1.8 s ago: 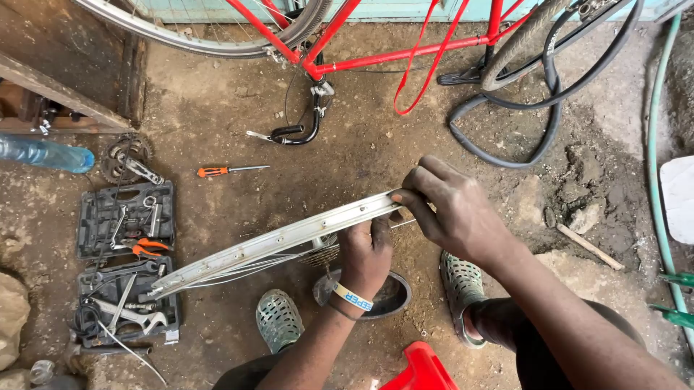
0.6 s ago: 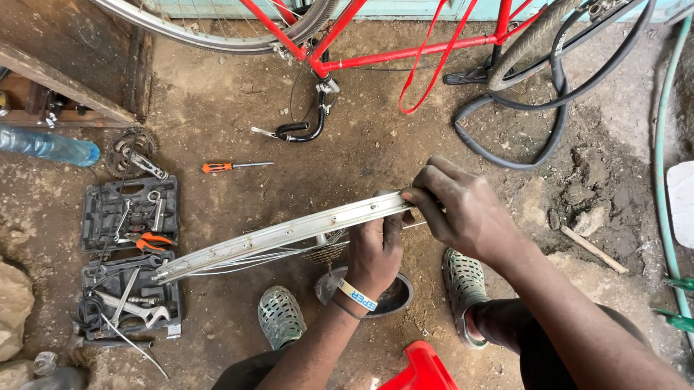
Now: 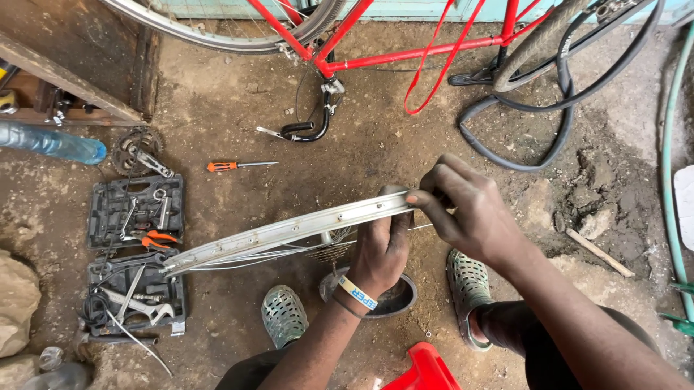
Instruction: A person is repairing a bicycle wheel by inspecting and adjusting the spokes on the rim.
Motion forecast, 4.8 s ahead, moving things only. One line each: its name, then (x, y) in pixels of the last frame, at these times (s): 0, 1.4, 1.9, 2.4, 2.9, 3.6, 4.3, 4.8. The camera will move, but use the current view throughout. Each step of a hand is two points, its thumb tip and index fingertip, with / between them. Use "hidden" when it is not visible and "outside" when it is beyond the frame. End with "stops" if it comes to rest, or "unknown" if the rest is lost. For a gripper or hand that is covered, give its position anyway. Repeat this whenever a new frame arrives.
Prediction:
silver spoked bicycle wheel without tire: (323, 231) (325, 229) (322, 224) (325, 229) (330, 232) (330, 233) (331, 235) (325, 212)
left hand: (404, 200)/(415, 200) (404, 200)/(412, 197) (394, 193)/(404, 199) (406, 206)/(415, 200) (407, 212)/(417, 206) (413, 213)/(421, 206) (414, 210)/(424, 209) (401, 191)/(406, 197)
right hand: (409, 195)/(420, 197) (407, 191)/(420, 196) (405, 193)/(408, 193) (418, 200)/(424, 202) (421, 205)/(425, 208) (428, 209)/(435, 210) (433, 194)/(438, 187) (409, 193)/(409, 192)

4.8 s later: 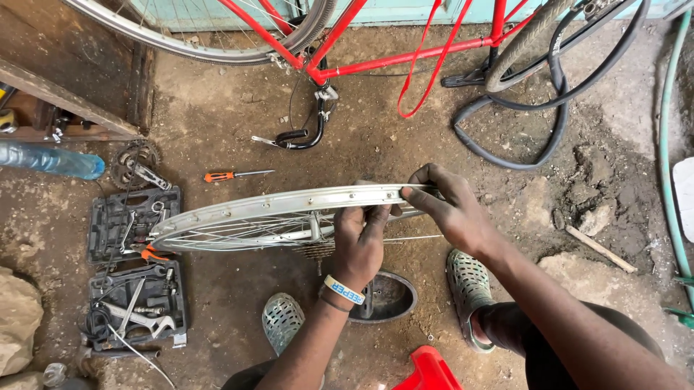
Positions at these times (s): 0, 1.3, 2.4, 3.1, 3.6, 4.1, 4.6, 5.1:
silver spoked bicycle wheel without tire: (314, 222) (321, 207) (322, 206) (323, 205) (322, 206) (316, 203) (332, 197) (362, 190)
left hand: (388, 198)/(394, 203) (394, 196)/(399, 176) (390, 194)/(391, 169) (387, 195)/(392, 170) (390, 193)/(391, 166) (369, 189)/(363, 158) (321, 191)/(330, 187) (324, 187)/(346, 161)
right hand: (397, 199)/(398, 198) (403, 182)/(408, 192) (409, 175)/(407, 191) (410, 172)/(409, 191) (412, 172)/(409, 191) (410, 212)/(410, 187) (410, 196)/(416, 186) (378, 224)/(381, 211)

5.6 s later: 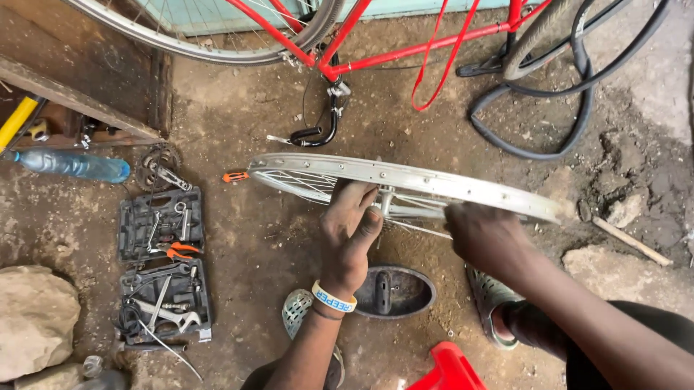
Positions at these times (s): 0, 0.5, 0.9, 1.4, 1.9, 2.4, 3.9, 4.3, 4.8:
silver spoked bicycle wheel without tire: (386, 198) (417, 205) (422, 189) (425, 178) (424, 188) (420, 195) (371, 217) (377, 218) (380, 222)
small metal spoke nipple: hidden hidden hidden hidden hidden hidden (328, 235) (341, 235) (344, 238)
left hand: (381, 209)/(383, 167) (387, 189)/(387, 181) (373, 178)/(372, 161) (360, 168)/(354, 157) (332, 172)/(321, 171) (389, 180)/(424, 184) (315, 204)/(323, 205) (329, 204)/(349, 215) (333, 207)/(349, 222)
right hand: (455, 229)/(460, 229) (488, 230)/(491, 225) (488, 177)/(503, 175) (485, 143)/(513, 139) (458, 173)/(472, 175) (423, 204)/(440, 205) (386, 230)/(383, 227) (390, 239)/(379, 233) (381, 253)/(370, 233)

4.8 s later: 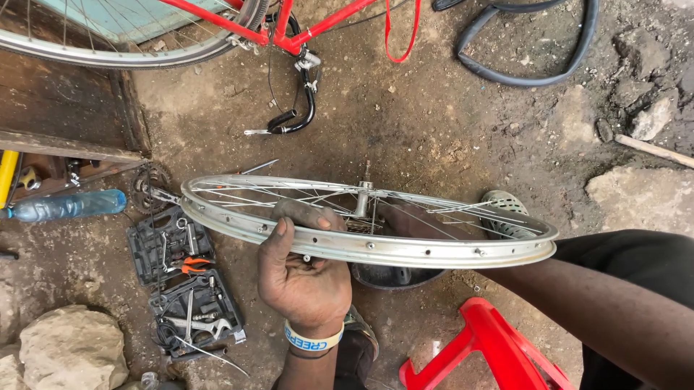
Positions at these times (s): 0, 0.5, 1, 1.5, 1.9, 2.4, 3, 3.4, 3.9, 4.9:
silver spoked bicycle wheel without tire: (363, 212) (366, 221) (376, 222) (376, 219) (375, 221) (363, 228) (365, 231) (371, 219) (369, 223) (332, 211)
small metal spoke nipple: (307, 258) (315, 260) (331, 265) (320, 260) (318, 260) (290, 264) (282, 265) (295, 261) (291, 260) (288, 229)
left hand: (285, 226)/(310, 237) (294, 230)/(320, 238) (310, 232)/(337, 243) (303, 229)/(306, 222) (297, 229)/(323, 241) (266, 231)/(295, 244) (262, 234)/(289, 242) (278, 229)/(290, 228) (271, 228)/(292, 239) (263, 207)/(277, 201)
right hand: (379, 237)/(364, 218) (382, 231)/(367, 218) (393, 237)/(376, 228) (385, 242)/(372, 230) (395, 243)/(381, 228) (415, 242)/(403, 229) (400, 240)/(387, 225) (403, 235)/(393, 223) (402, 234)/(390, 220) (447, 257)/(446, 237)

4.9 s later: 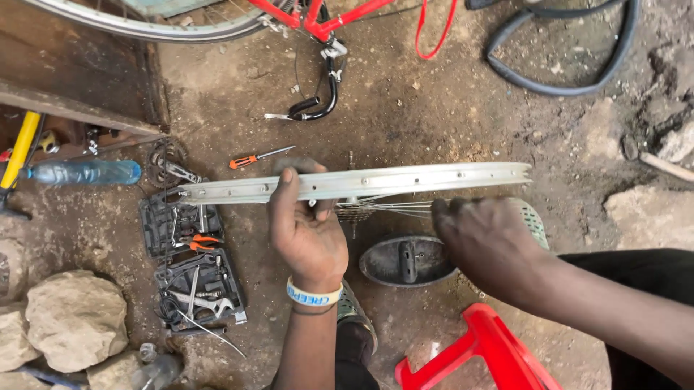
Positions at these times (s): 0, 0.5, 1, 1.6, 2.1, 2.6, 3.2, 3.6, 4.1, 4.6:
silver spoked bicycle wheel without tire: (352, 193) (347, 182) (379, 166) (415, 156) (420, 163) (365, 171) (359, 170) (353, 171) (356, 169) (356, 165)
small metal spoke nipple: (312, 203) (311, 176) hidden hidden hidden hidden hidden hidden hidden (401, 148)
left hand: (290, 178)/(304, 174) (283, 158)/(313, 145) (343, 150)/(349, 136) (417, 154)/(406, 145) (436, 154)/(456, 160) (412, 154)/(430, 148) (411, 158)/(423, 156) (411, 158)/(424, 155) (410, 157)/(424, 163) (369, 151)/(394, 156)
right hand: (460, 252)/(461, 232) (430, 154)/(446, 135) (425, 128)/(423, 96) (407, 170)/(420, 157) (426, 140)/(444, 135) (405, 137)/(419, 132) (402, 149)/(435, 135) (411, 142)/(407, 141) (414, 128)/(407, 122) (442, 75)/(454, 83)

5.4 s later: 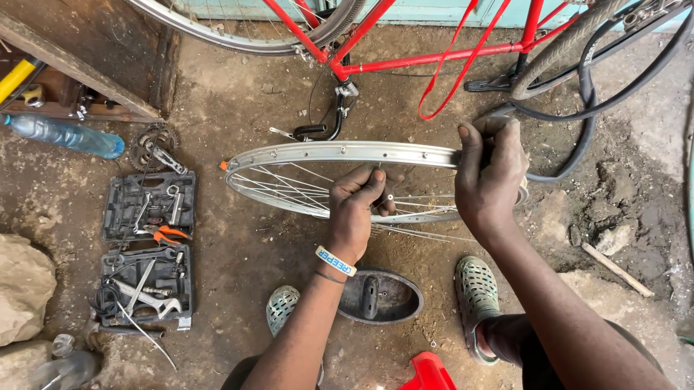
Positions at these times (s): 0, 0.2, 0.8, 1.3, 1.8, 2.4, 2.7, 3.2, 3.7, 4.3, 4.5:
silver spoked bicycle wheel without tire: (369, 186) (372, 187) (362, 197) (361, 196) (365, 191) (357, 194) (354, 194) (354, 195) (359, 194) stops
left hand: (382, 172)/(400, 175) (385, 172)/(402, 177) (392, 182)/(403, 197) (394, 174)/(407, 189) (398, 178)/(415, 187) (397, 176)/(412, 173) (395, 175)/(412, 171) (397, 174)/(414, 171) (404, 180)/(415, 182) stops
right hand: (465, 126)/(473, 136) (461, 128)/(471, 138) (439, 136)/(440, 138) (377, 157)/(376, 154) (406, 130)/(406, 126) (393, 166)/(385, 163) (401, 157)/(386, 159) (393, 158)/(391, 159) (389, 160)/(422, 179) (393, 162)/(402, 159) (387, 159)/(421, 166)

